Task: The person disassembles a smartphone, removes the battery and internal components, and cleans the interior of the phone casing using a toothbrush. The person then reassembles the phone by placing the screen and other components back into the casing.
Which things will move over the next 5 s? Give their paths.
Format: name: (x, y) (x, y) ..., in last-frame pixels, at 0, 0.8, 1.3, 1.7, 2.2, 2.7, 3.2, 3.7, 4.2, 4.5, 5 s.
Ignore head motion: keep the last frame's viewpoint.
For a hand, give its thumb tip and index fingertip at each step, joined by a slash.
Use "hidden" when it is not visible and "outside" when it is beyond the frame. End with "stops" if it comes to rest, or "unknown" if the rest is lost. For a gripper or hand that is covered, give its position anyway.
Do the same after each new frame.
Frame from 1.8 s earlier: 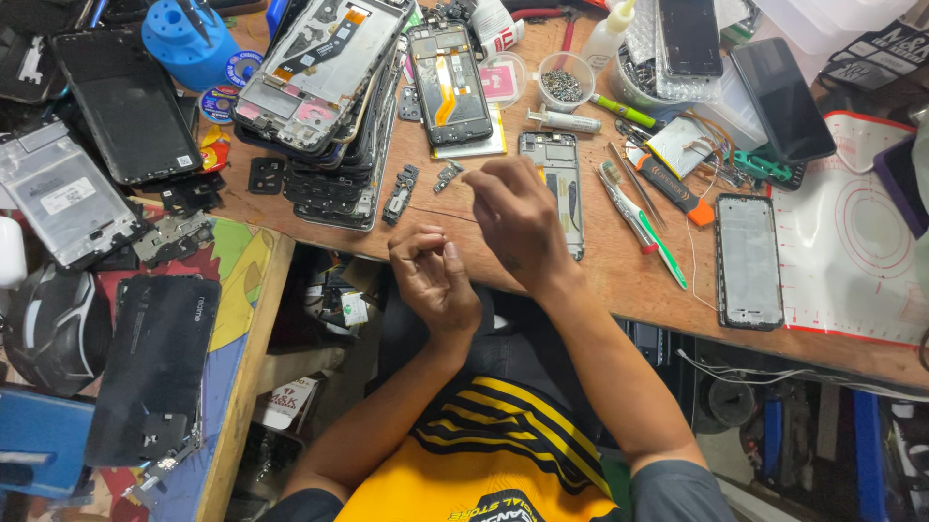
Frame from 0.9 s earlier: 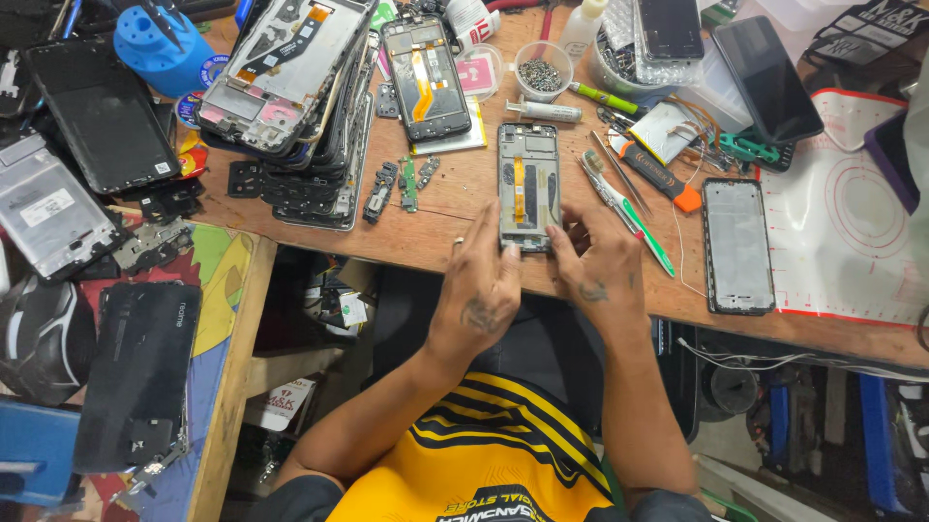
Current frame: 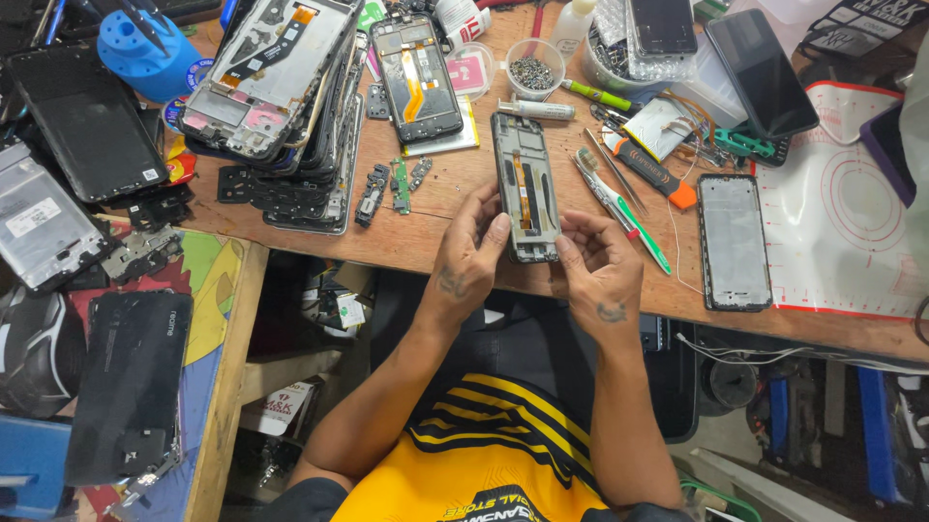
grey phone mid-frame: (527, 186) (521, 190) (546, 183) (535, 196) stops
black phone screen with orange flex cable: (520, 191) (511, 190) (453, 190) (436, 187) (468, 203) (550, 218) (601, 213) (599, 224) (646, 226) (711, 327) outside
left hand: (507, 215)/(507, 176) (516, 235)/(499, 172) (440, 218)/(459, 178) (409, 217)/(459, 197) (432, 224)/(489, 214) (502, 240)/(523, 227) (576, 295)/(587, 266) (551, 266)/(549, 246) (568, 277)/(575, 255) (583, 290)/(594, 269) (566, 264)/(573, 255)
right hand: (558, 238)/(566, 215) (540, 265)/(542, 226) (600, 237)/(564, 218) (591, 236)/(550, 224) (566, 246)/(592, 214) (548, 270)/(555, 255) (596, 261)/(592, 227) (611, 262)/(603, 220) (626, 274)/(640, 238) (688, 349)/(707, 325) outside

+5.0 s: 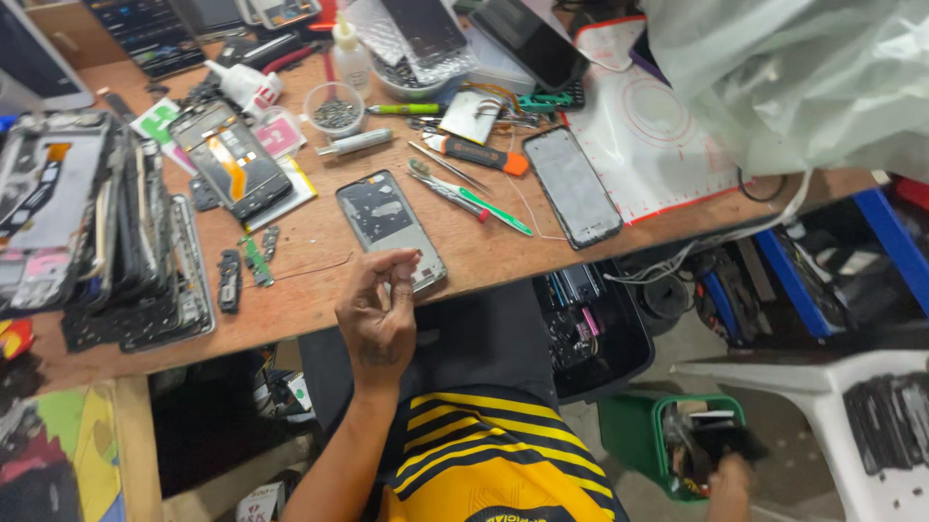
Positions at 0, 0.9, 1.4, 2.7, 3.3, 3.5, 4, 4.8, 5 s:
thin metal scraping tool: (449, 165) (449, 165) (431, 152) (470, 291) (467, 297) (463, 298) (455, 284) (462, 298) (460, 294)
left hand: (409, 266)/(410, 255) (391, 272)/(373, 236) (411, 295)/(384, 252) (414, 273)/(374, 224) (414, 273)/(377, 230) (405, 258)/(379, 224) stops
right hand: (727, 427)/(736, 426) (501, 240)/(503, 229) (446, 167)/(448, 158) (439, 272)/(458, 277) (436, 276)/(455, 285) (435, 274)/(454, 285) (423, 259)/(441, 271) (433, 273)/(451, 284) (431, 271)/(449, 282)

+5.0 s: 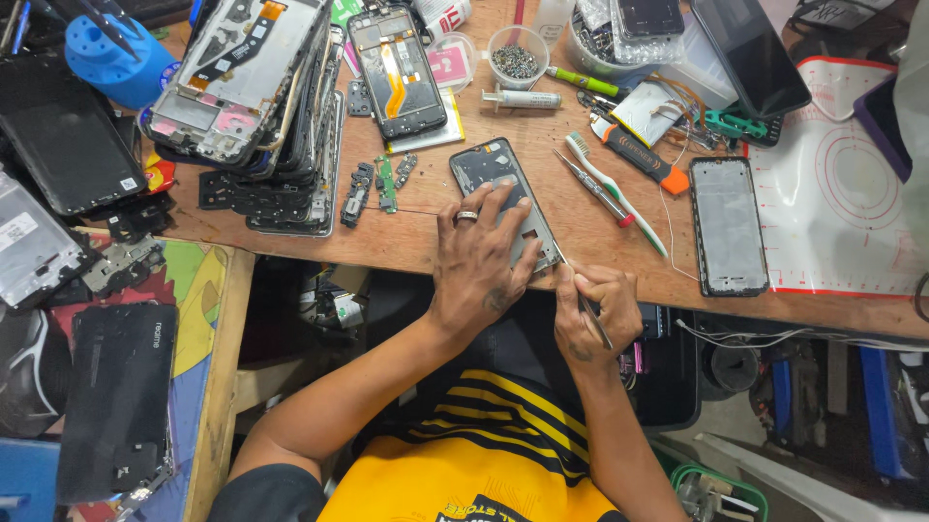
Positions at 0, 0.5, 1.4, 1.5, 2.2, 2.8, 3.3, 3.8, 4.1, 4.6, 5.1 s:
thin metal scraping tool: (585, 302) (580, 290) (569, 277) (568, 275) (571, 295) (573, 298) (567, 290) (582, 292) (572, 281) (570, 281) (582, 302)
left hand: (538, 245)/(526, 201) (537, 244)/(525, 201) (536, 244)/(523, 201) (536, 244)/(524, 201) (525, 227)/(504, 177) stops
right hand: (562, 267)/(579, 285) (556, 254)/(571, 274) (549, 248)/(560, 260) (545, 242)/(557, 256) (554, 279)/(563, 279) (556, 283)/(567, 285) (548, 268)/(555, 264) (559, 272)/(573, 276) (551, 260)/(559, 257) (550, 259)/(556, 253) (559, 278)/(568, 273)

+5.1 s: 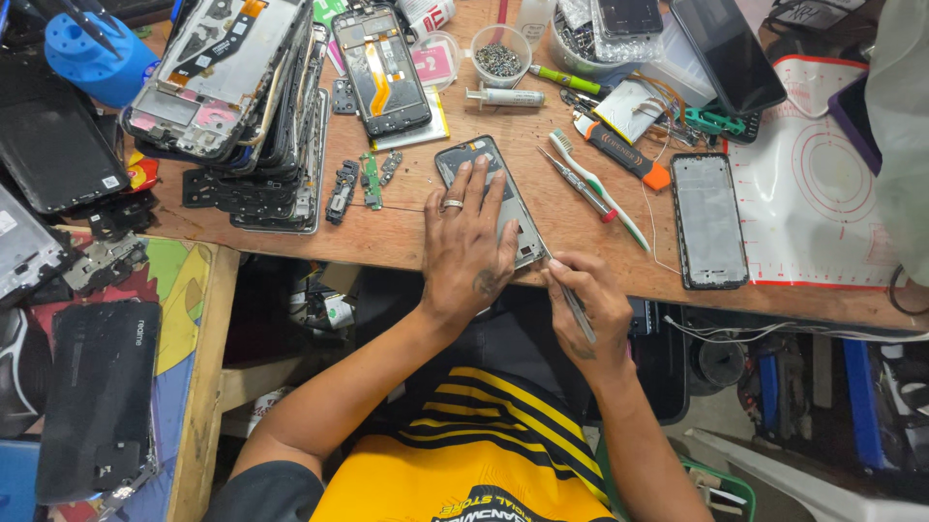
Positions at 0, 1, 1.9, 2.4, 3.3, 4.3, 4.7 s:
thin metal scraping tool: (569, 296) (568, 287) (568, 293) (573, 279) (576, 278) (556, 266) (568, 292)
right hand: (546, 272)/(555, 267) (547, 261)/(559, 267) (547, 266)/(558, 271) (549, 246)/(557, 253) (552, 248)/(559, 256) (535, 239)/(542, 238) (548, 267)/(559, 270)

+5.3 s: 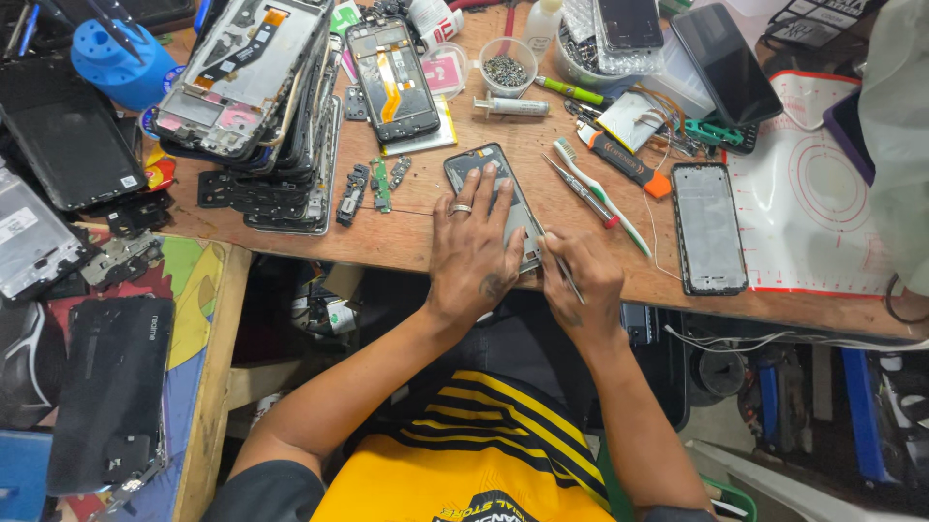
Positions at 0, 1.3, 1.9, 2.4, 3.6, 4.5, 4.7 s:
thin metal scraping tool: (565, 270) (560, 280) (591, 274) (558, 285) (544, 243) (547, 236) (553, 233)
left hand: (521, 231)/(504, 180) (525, 246)/(503, 176) (522, 248)/(500, 180) (521, 247)/(502, 182) (526, 250)/(504, 189) stops
right hand: (542, 243)/(551, 241) (547, 261)/(538, 234) (571, 253)/(561, 235) (547, 264)/(538, 242) (534, 237)/(534, 214) (541, 228)/(537, 212) (548, 225)/(545, 210)

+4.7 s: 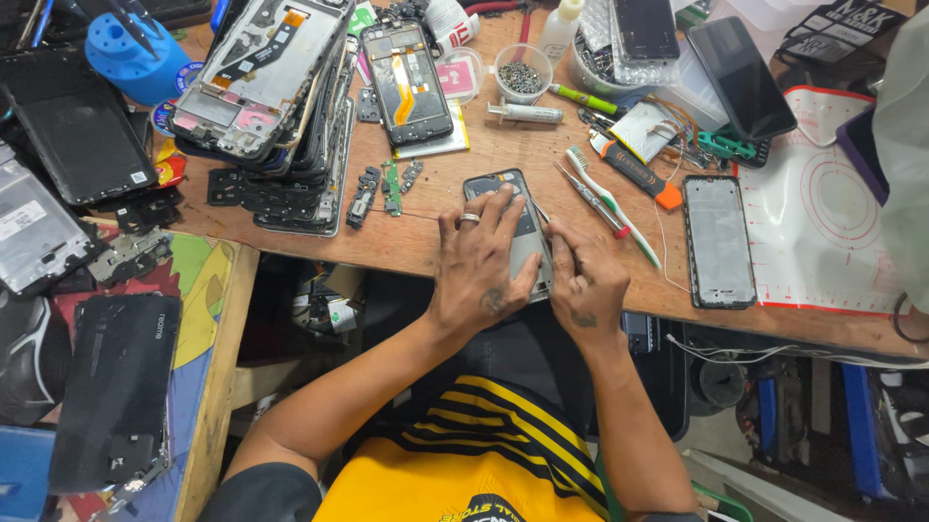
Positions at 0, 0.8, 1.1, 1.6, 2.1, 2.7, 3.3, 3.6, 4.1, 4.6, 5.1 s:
grey phone mid-frame: (508, 238) (506, 237) (507, 238) (507, 239) (505, 238) (505, 240) (505, 240) (512, 237) (500, 217) (495, 217) (500, 212)
thin metal scraping tool: (563, 244) (553, 235) (556, 235) (555, 234) (550, 224) (550, 219) (551, 229) (566, 199) (591, 219) (606, 224) (608, 269)
left hand: (536, 265)/(516, 198) (536, 263)/(518, 198) (535, 264)/(518, 200) (537, 266)/(517, 201) (530, 266)/(517, 199) (531, 265)/(520, 198) (533, 265)/(517, 200) (533, 263)/(517, 201) (514, 251)/(473, 185) (492, 252)/(488, 177) (526, 258)/(528, 217)
right hand: (558, 235)/(556, 220) (545, 227)/(547, 211) (549, 226)/(548, 210) (550, 226)/(549, 210) (545, 212)/(545, 198) (547, 211)/(544, 200) (544, 219)/(544, 204) (556, 199)/(548, 188) (588, 222)/(582, 202) (621, 233)/(606, 211) (595, 254)/(599, 244)

